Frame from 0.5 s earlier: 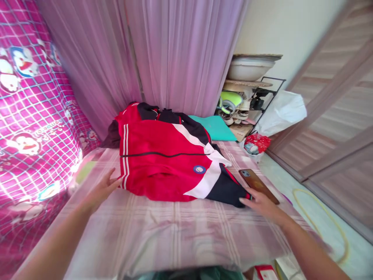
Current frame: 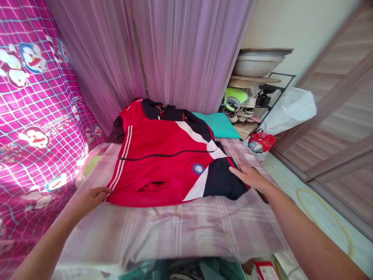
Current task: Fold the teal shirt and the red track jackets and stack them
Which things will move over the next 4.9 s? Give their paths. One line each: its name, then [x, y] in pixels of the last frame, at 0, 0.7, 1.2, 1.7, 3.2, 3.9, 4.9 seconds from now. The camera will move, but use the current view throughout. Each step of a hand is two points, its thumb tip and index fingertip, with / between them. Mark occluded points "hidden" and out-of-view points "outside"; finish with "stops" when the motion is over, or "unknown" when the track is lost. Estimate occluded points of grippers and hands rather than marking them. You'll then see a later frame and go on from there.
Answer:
red track jacket with navy sleeves: [170, 165] [170, 161] [169, 162] [166, 159] [165, 162] stops
left hand: [106, 191]/[110, 193] [138, 201]/[144, 183] [137, 194]/[143, 187] [140, 205]/[145, 187] [143, 190]/[146, 187] [143, 181]/[146, 180] [127, 161]/[126, 156]
right hand: [230, 168]/[228, 171] [249, 159]/[241, 159] [244, 209]/[237, 204] [256, 142]/[254, 139] [168, 185]/[167, 183] [161, 176]/[159, 174] [202, 154]/[202, 146]

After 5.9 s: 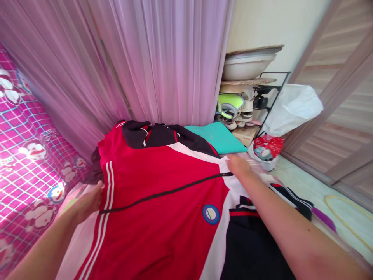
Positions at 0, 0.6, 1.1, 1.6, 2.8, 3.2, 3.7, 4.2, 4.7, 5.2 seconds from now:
red track jacket with navy sleeves: [169, 204] [176, 204] [175, 203] [174, 203] [165, 200] [168, 200] [164, 201] [164, 192] [162, 205] [161, 194]
left hand: [104, 178]/[116, 188] [114, 173]/[124, 175] [117, 160]/[119, 160] [115, 160]/[113, 158] [138, 181]/[139, 169] [145, 196]/[145, 182] [141, 219]/[143, 204] [136, 226]/[138, 214] stops
right hand: [227, 161]/[227, 159] [229, 163]/[231, 163] [230, 163]/[232, 164] [220, 157]/[220, 152] [181, 181]/[178, 169] [182, 193]/[181, 178] [239, 202]/[230, 192] [295, 204]/[295, 202] [234, 200]/[230, 202] [240, 190]/[239, 184]

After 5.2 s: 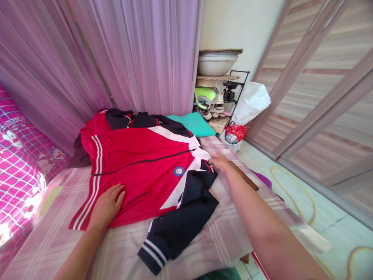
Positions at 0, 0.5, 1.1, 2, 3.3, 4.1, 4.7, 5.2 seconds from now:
right hand: [206, 162]/[207, 158] [216, 160]/[213, 158] [213, 155]/[211, 154] [200, 143]/[196, 142] unknown

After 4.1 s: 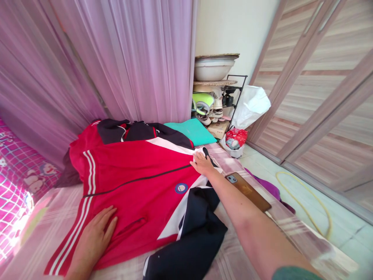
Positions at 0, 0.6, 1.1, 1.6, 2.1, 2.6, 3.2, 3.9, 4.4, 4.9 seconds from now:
red track jacket with navy sleeves: [145, 188] [145, 189] [146, 188] [145, 187] [144, 188] [145, 189] [148, 188] [144, 194] [144, 194] [150, 175]
left hand: [117, 219]/[117, 209] [118, 219]/[119, 207] [118, 219]/[118, 207] [118, 219]/[119, 207] [119, 218]/[119, 206] [118, 219]/[119, 206] [121, 216]/[120, 202] [126, 244]/[131, 221] [103, 263]/[110, 246] [106, 189]/[108, 181]
right hand: [188, 162]/[189, 154] [194, 156]/[197, 152] [192, 160]/[192, 155] [213, 165]/[209, 164] [218, 170]/[220, 169] [190, 160]/[188, 150] [199, 167]/[195, 166] [197, 221]/[197, 222] [209, 240]/[215, 242] [202, 135]/[202, 135]

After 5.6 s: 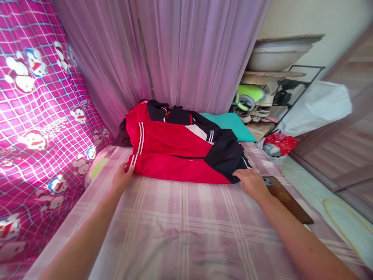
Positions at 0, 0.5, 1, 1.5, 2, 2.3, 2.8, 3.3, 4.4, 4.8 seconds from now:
red track jacket with navy sleeves: [180, 153] [178, 165] [177, 164] [180, 165] stops
left hand: [134, 165]/[131, 163] [121, 181]/[116, 170] [164, 179]/[164, 169] [154, 177]/[153, 168] [150, 176]/[149, 167] [152, 175]/[151, 168] [153, 176]/[152, 168] [153, 176]/[152, 168] [157, 179]/[159, 170] [157, 178]/[158, 170]
right hand: [244, 179]/[232, 175] [255, 205]/[238, 196] [204, 191]/[201, 177] [228, 186]/[224, 176] [232, 183]/[227, 178] [233, 183]/[227, 179] [234, 183]/[228, 178] [235, 183]/[229, 178] [236, 186]/[232, 180] [236, 186]/[230, 180]

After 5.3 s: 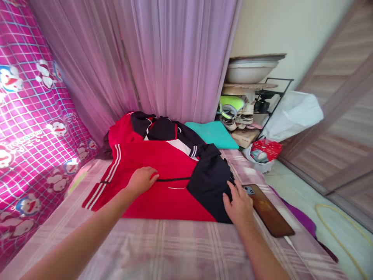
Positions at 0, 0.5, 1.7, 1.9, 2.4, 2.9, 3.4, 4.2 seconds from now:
red track jacket with navy sleeves: [163, 177] [160, 175] [161, 180] [161, 185] [164, 179] [165, 177] [166, 178] [161, 174]
left hand: [158, 174]/[158, 174] [211, 151]/[207, 148] [196, 160]/[202, 162] [191, 161]/[194, 163] [156, 129]/[157, 127] [117, 188]/[122, 190] [114, 199]/[119, 201] [147, 191]/[148, 180]
right hand: [226, 191]/[227, 182] [227, 193]/[227, 181] [226, 195]/[225, 188] [226, 195]/[225, 188] [231, 195]/[227, 191] [235, 209]/[229, 208] [240, 213]/[229, 208] [159, 192]/[162, 179]

